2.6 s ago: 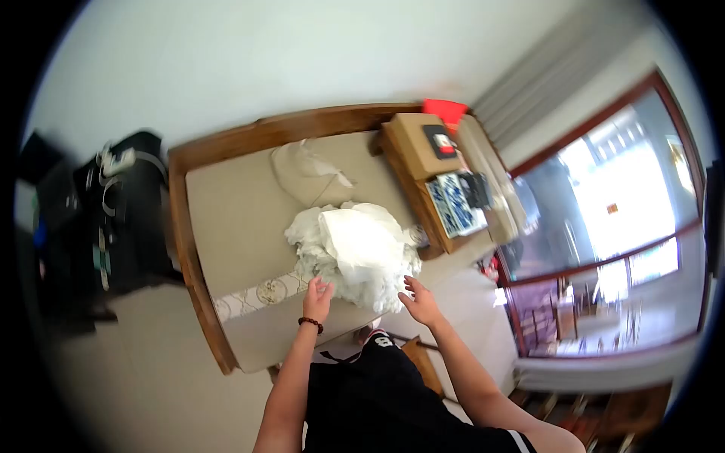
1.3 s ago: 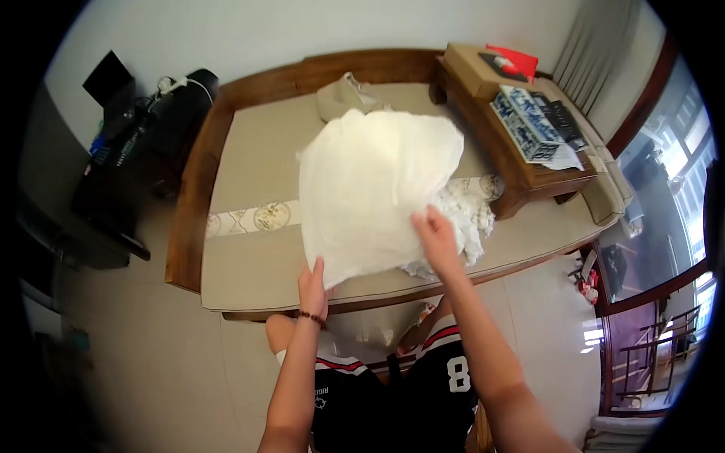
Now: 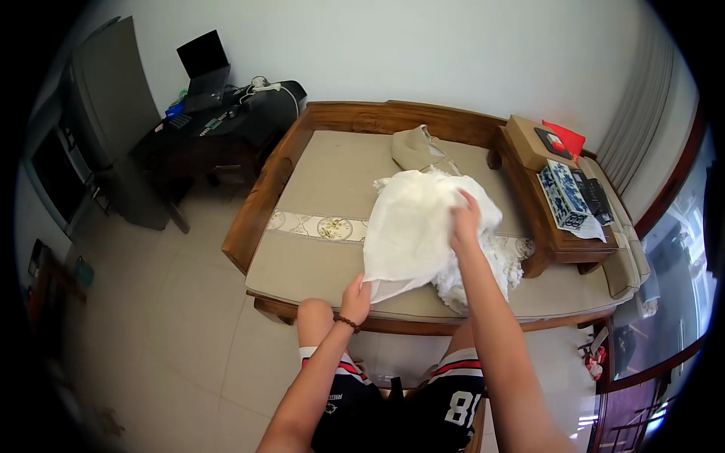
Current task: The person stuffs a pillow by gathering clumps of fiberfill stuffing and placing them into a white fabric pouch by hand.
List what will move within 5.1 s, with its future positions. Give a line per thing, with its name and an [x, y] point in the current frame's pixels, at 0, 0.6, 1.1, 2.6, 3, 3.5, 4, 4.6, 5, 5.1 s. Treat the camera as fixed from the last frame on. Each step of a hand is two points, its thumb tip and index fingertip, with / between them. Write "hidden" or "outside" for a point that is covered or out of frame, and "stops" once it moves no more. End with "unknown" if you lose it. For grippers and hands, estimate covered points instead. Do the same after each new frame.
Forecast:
white fabric pouch: [413, 230] [303, 220] [316, 246] [331, 249] stops
small fiberfill clump: hidden hidden hidden hidden [418, 263] [415, 265] [375, 259] [401, 281] stops
left hand: [366, 280]/[371, 276] [306, 278]/[311, 271] [346, 271]/[340, 272] [421, 264]/[421, 265] [422, 264]/[416, 259] [413, 267]/[412, 263] [368, 261]/[365, 256] [385, 296]/[378, 276] [375, 297]/[369, 290] [370, 297]/[366, 291]
right hand: [450, 212]/[456, 190] [348, 191]/[338, 175] [446, 262]/[459, 241] [429, 273]/[430, 246] [433, 272]/[428, 255] [439, 271]/[436, 247] [441, 265]/[447, 241] [407, 281]/[409, 274] stops

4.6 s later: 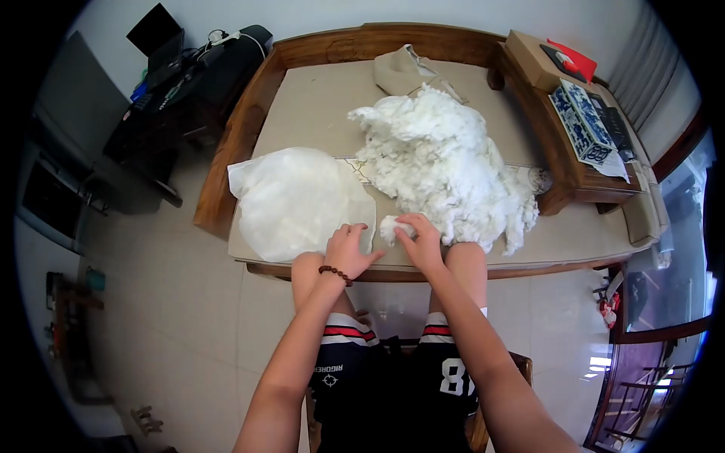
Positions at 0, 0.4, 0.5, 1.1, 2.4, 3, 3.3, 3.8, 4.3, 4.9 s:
white fabric pouch: [300, 204] [301, 204] [300, 204] [303, 202] [327, 198] [338, 200] [338, 199] [338, 197] [332, 198] [328, 198]
small fiberfill clump: [392, 230] [392, 232] [392, 233] [390, 257] hidden hidden hidden hidden hidden hidden
left hand: [375, 249]/[364, 226] [364, 251]/[357, 242] [359, 250]/[353, 243] [381, 252]/[380, 243] [366, 240]/[343, 222] [375, 229]/[372, 227] [384, 225]/[378, 231] [389, 227]/[381, 240] [386, 226]/[383, 228] [378, 221]/[379, 221]
right hand: [399, 230]/[400, 221] [397, 233]/[399, 224] [397, 233]/[399, 224] [383, 255]/[373, 236] [376, 250]/[373, 235] [433, 241]/[438, 215] [446, 219]/[450, 210] [468, 206]/[465, 201] [460, 206]/[451, 199] [376, 244]/[373, 235]

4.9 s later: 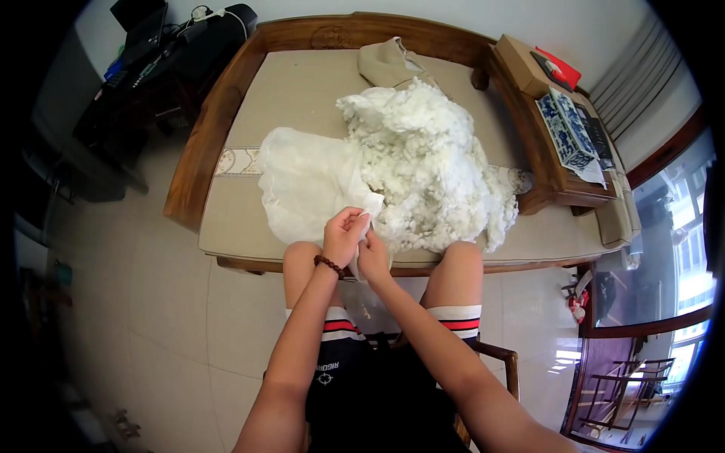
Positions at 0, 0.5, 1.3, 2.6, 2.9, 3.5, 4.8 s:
small fiberfill clump: hidden hidden hidden hidden hidden [402, 226] [393, 241]
left hand: [366, 215]/[366, 215] [354, 212]/[354, 212] [359, 212]/[359, 213] [346, 208]/[349, 208] [347, 210]/[348, 208] [356, 220]/[355, 215] [356, 220]/[357, 218]
right hand: [361, 238]/[357, 230] [365, 254]/[363, 232] [410, 236]/[414, 220] [352, 225]/[346, 212] [401, 234]/[401, 208] [403, 239]/[409, 226] [401, 256]/[406, 227]

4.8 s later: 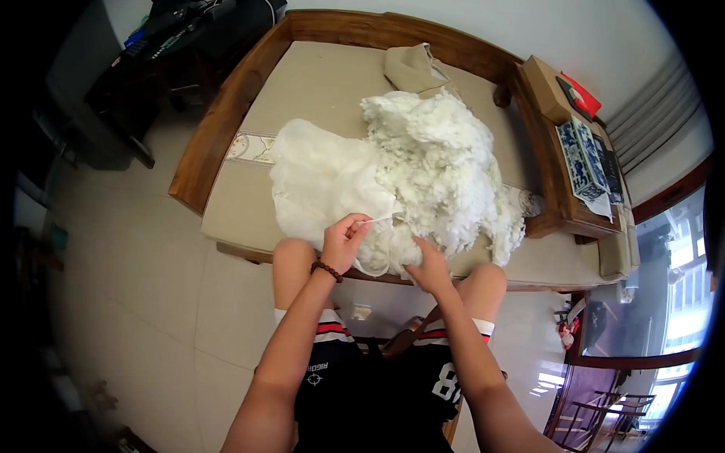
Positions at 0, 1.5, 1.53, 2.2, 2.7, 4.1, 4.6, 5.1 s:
white fabric pouch: [326, 183] [333, 187] [332, 186] [330, 185] [342, 190] [334, 184] [331, 186] [343, 180]
left hand: [368, 225]/[369, 223] [353, 221]/[354, 217] [353, 221]/[354, 216] [359, 213]/[360, 209] [326, 150]/[328, 150] [304, 222]/[312, 196] [295, 225]/[286, 217] [299, 223]/[300, 213]
right hand: [406, 265]/[414, 237] [382, 244]/[392, 237] [381, 242]/[392, 235] [364, 244]/[366, 233] [394, 200]/[400, 202] [406, 249]/[415, 232] [430, 226]/[423, 216] [458, 221]/[451, 199]

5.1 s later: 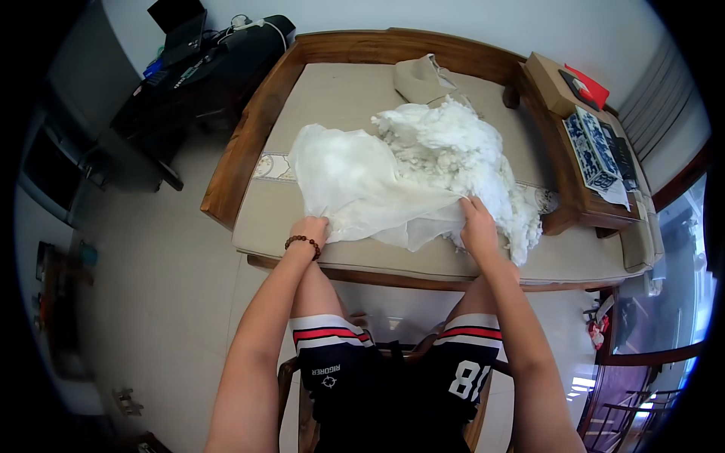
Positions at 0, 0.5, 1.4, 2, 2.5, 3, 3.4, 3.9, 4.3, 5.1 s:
white fabric pouch: [360, 190] [352, 190] [351, 199] [346, 197] [349, 199] stops
left hand: [323, 233]/[324, 223] [332, 241]/[333, 235] [377, 243]/[375, 234] [399, 255]/[400, 254] [400, 255]/[399, 252] [392, 269]/[396, 259] [386, 253]/[381, 244] [396, 256]/[390, 255] [381, 236]/[374, 253] [394, 257]/[381, 267]
right hand: [470, 221]/[462, 200] [437, 260]/[423, 242] [453, 264]/[441, 256] [404, 264]/[400, 247] [412, 265]/[411, 251] [400, 263]/[405, 253] [406, 265]/[410, 260] [411, 245]/[414, 237] [409, 251]/[411, 238] [467, 194]/[492, 174]

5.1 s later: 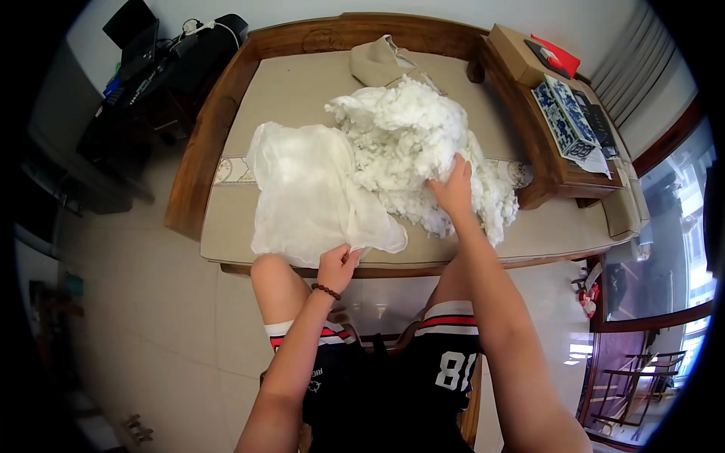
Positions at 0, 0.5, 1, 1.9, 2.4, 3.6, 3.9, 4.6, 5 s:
large fiberfill clump: hidden hidden hidden [392, 186] [393, 182] [335, 166] [323, 174] [347, 226] [337, 246]
left hand: [360, 250]/[348, 262] [398, 239]/[378, 216] [420, 182]/[407, 168] [378, 181]/[375, 172] [390, 187]/[380, 171] [324, 175]/[326, 155] [318, 193]/[316, 169] [346, 243]/[343, 217] [335, 265]/[332, 236]
right hand: [432, 176]/[457, 152] [435, 188]/[443, 172] [438, 213]/[449, 188] [451, 196]/[458, 191] [426, 206]/[439, 180] [462, 190]/[468, 183] [461, 187]/[476, 173] [372, 197]/[387, 184] [358, 219]/[355, 216]

